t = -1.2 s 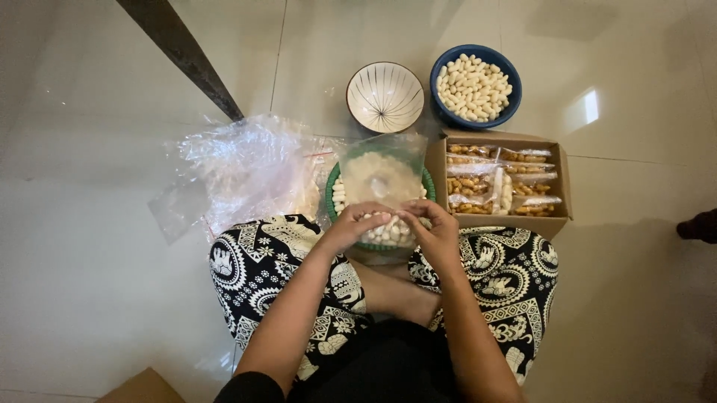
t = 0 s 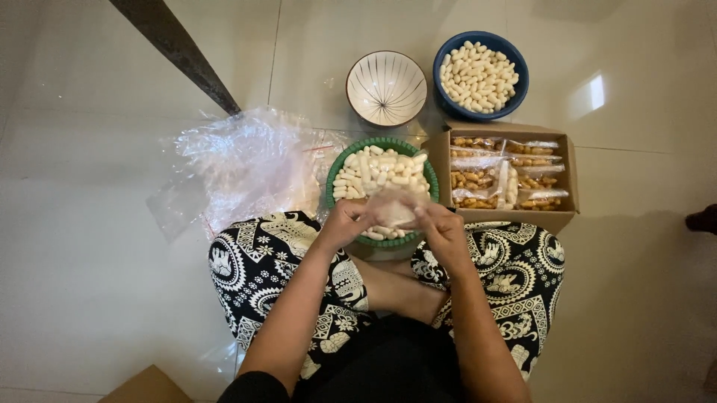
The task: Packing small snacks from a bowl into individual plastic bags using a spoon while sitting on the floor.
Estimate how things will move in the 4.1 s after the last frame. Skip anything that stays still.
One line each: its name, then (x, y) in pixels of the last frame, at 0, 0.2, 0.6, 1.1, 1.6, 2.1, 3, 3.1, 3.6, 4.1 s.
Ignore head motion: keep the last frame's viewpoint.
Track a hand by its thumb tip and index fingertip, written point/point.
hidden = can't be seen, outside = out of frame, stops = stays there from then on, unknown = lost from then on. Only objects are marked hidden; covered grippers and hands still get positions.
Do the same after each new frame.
clear plastic bag of white snacks: (394, 196) (395, 194) (394, 193) (397, 196) (395, 210) (391, 234) (390, 217) (389, 216) (388, 209) (390, 191)
left hand: (382, 219)/(378, 226) (377, 211)/(370, 229) (377, 204)/(350, 202) (381, 208)/(381, 197) (365, 208)/(376, 194) (371, 205)/(374, 192) (373, 205)/(377, 196) (374, 203)/(373, 186) (372, 196)/(370, 199) (380, 206)/(371, 209)
right hand: (415, 211)/(406, 226) (417, 208)/(421, 231) (406, 209)/(437, 201) (402, 219)/(410, 208) (423, 211)/(419, 198) (423, 222)/(410, 222) (430, 202)/(412, 196) (413, 209)/(410, 198) (408, 204)/(407, 199) (404, 206)/(404, 222)

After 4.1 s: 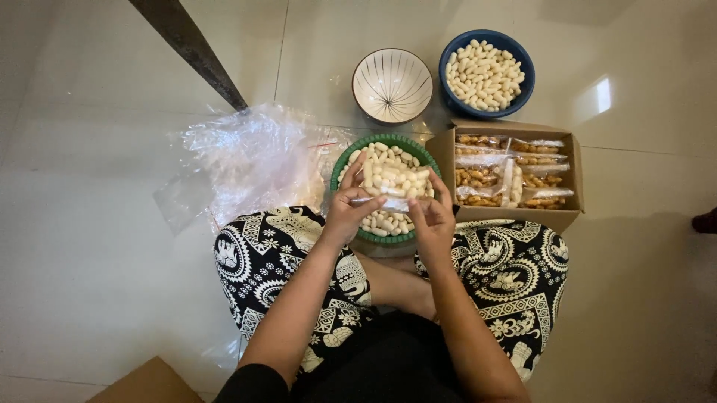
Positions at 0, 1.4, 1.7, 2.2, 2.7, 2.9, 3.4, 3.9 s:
clear plastic bag of white snacks: (395, 185) (397, 202) (392, 198) (403, 200) (437, 200) (464, 180) (538, 140) (520, 131)
left hand: (385, 200)/(377, 203) (369, 194)/(379, 161) (388, 211)/(371, 160) (393, 217)/(383, 181) (435, 221)/(417, 196) (469, 201)/(447, 184) (515, 172)/(516, 149) (499, 177)/(498, 150)
right hand: (409, 200)/(410, 216) (416, 205)/(406, 188) (419, 200)/(413, 178) (414, 214)/(425, 188) (449, 203)/(455, 189) (476, 177)/(474, 164) (522, 143)/(553, 132) (506, 149)/(530, 118)

